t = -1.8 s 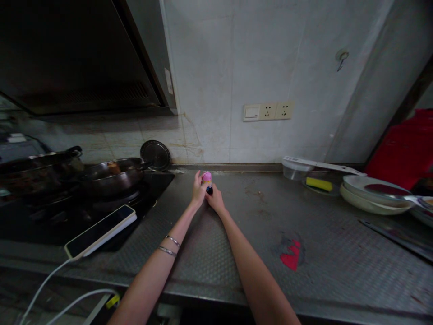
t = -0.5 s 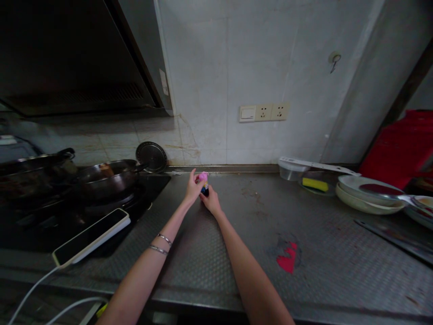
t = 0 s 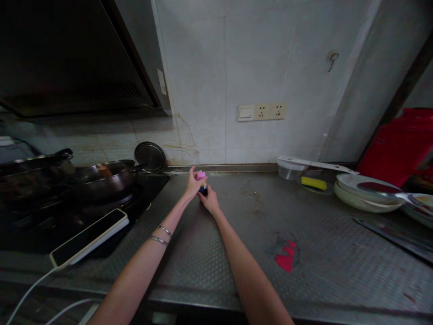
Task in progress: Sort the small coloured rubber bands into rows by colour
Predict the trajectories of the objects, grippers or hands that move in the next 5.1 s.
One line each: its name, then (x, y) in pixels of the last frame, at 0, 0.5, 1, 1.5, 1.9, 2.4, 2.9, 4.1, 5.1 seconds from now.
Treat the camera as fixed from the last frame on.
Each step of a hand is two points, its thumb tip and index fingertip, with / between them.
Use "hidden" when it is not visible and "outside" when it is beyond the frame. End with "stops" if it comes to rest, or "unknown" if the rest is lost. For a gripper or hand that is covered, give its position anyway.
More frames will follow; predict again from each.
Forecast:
clear rubber band bottle: (204, 190) (203, 189) (203, 189) (203, 187) (202, 187) (202, 187) (202, 188) (198, 182) (197, 177)
pink bottle cap: (201, 175) (201, 176) (201, 176) (191, 169) (182, 183) (184, 188) hidden (183, 187) (183, 187)
bunch of yellow rubber bands: (204, 185) (203, 184) (204, 185) (202, 182) (202, 182) (202, 182) (201, 183) (193, 191) (190, 184)
bunch of blue rubber bands: (202, 190) (202, 189) (201, 189) (201, 189) (201, 188) (201, 189) (201, 190) (196, 185) (196, 180)
bunch of black rubber bands: (204, 192) (204, 192) (204, 193) (205, 192) (204, 192) (204, 192) (204, 193) (199, 181) (199, 176)
left hand: (207, 178)/(197, 167) (203, 180)/(195, 168) (206, 180)/(198, 168) (195, 173)/(186, 165) (186, 185)/(179, 178) (186, 188)/(179, 182) unknown
right hand: (198, 193)/(202, 190) (198, 193)/(202, 190) (198, 193)/(201, 189) (198, 193)/(202, 189) (198, 193)/(202, 190) (198, 193)/(202, 190) (198, 197)/(201, 192) (198, 176)/(201, 172) (202, 171)/(201, 169)

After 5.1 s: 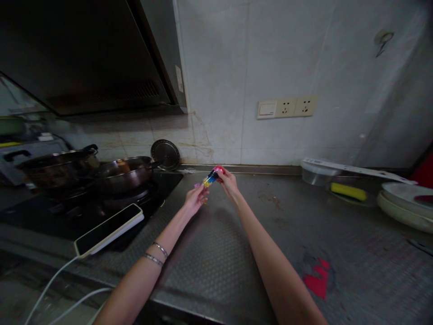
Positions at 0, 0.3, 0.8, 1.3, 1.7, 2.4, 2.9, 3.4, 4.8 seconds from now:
bunch of yellow rubber bands: (206, 183) (208, 182) (209, 183) (206, 201) stops
left hand: (204, 185)/(205, 186) (205, 186)/(206, 188) (205, 185)/(204, 186) (207, 195)/(204, 196) (203, 192)/(206, 188) (209, 197)/(209, 180) (206, 186)/(209, 185) (206, 185)/(207, 188) (206, 200)/(204, 201)

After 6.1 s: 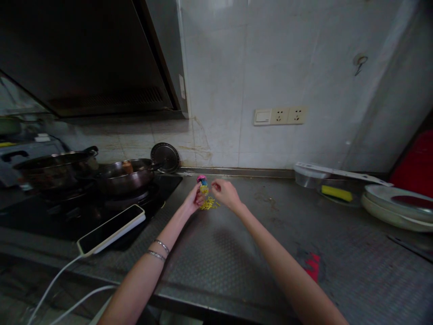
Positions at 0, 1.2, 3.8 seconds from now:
right hand: (214, 187)/(212, 186) (204, 201)/(201, 191) (207, 205)/(208, 188)

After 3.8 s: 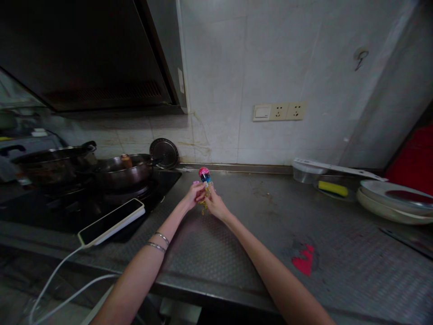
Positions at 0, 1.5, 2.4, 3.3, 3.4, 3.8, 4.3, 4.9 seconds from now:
clear rubber band bottle: (206, 178) (200, 176) (213, 169) (212, 174) (213, 173) (221, 171) (218, 172) (214, 172)
bunch of yellow rubber bands: (204, 205) (205, 203) (211, 197) stops
bunch of blue rubber bands: (208, 181) (201, 181) (211, 172) (209, 177) (210, 177) (218, 176) (216, 176) (213, 177)
bunch of black rubber bands: (205, 177) (200, 177) (214, 168) (213, 174) (214, 173) (221, 171) (219, 171) (215, 172)
left hand: (207, 183)/(210, 190) (202, 183)/(201, 176) (203, 182)/(203, 182) (208, 196)/(212, 181) (209, 195)/(213, 180) (214, 190)/(217, 182) (212, 188)/(211, 189) (207, 190)/(208, 189)
right hand: (206, 199)/(206, 182) (209, 200)/(209, 197) (217, 163)/(216, 164) (215, 174)/(214, 166) (217, 173)/(216, 166) (225, 170)/(224, 165) (220, 170)/(221, 162) (213, 167)/(215, 162)

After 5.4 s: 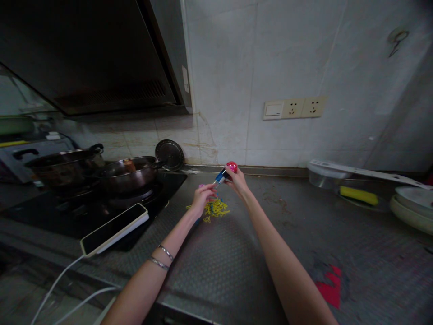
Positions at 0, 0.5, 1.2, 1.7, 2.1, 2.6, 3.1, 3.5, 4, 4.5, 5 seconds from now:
bunch of blue rubber bands: (219, 178) (214, 179) (222, 177) (216, 186) (218, 199) stops
bunch of black rubber bands: (224, 173) (216, 174) (224, 172) (221, 174) (220, 173) (215, 176) (217, 175) (221, 173) (216, 177) (218, 175) (214, 176)
left hand: (213, 193)/(216, 186) (215, 201)/(217, 184) (217, 199)/(219, 185) (214, 195)/(213, 191) (212, 193)/(213, 186) (214, 199)/(218, 180) (216, 193)/(217, 184) (211, 190)/(212, 188) (206, 189)/(207, 189) (208, 189)/(207, 188) (210, 195)/(215, 181)
right hand: (226, 167)/(227, 166) (217, 171)/(217, 167) (225, 166)/(225, 163) (222, 168)/(224, 161) (222, 167)/(223, 162) (216, 172)/(216, 168) (218, 170)/(219, 165) (221, 168)/(224, 161) (214, 173)/(218, 163) (219, 170)/(221, 164) (217, 172)/(217, 167)

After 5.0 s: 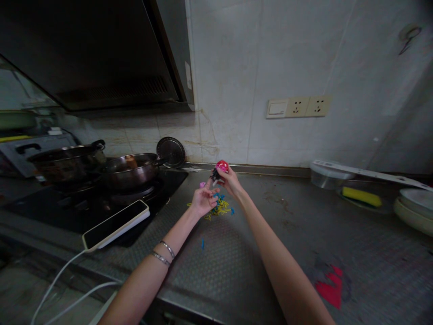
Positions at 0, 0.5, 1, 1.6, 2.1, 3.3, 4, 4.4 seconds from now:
clear rubber band bottle: (218, 172) (217, 174) (222, 171) (220, 172) (209, 179) (218, 173) (226, 170) (221, 171)
bunch of black rubber bands: (216, 174) (215, 178) (218, 177) (217, 180) (207, 189) (215, 178) (213, 185) (212, 195)
left hand: (212, 193)/(217, 179) (212, 197)/(215, 188) (212, 192)/(213, 189) (208, 188)/(212, 187) (202, 186)/(208, 183) (215, 200)/(215, 178) (210, 187)/(213, 186) (210, 190)/(212, 189)
right hand: (219, 170)/(219, 165) (217, 172)/(218, 165) (222, 167)/(225, 160) (216, 172)/(219, 161) (208, 180)/(209, 162) (218, 171)/(222, 160) (225, 168)/(231, 156) (220, 173)/(222, 157)

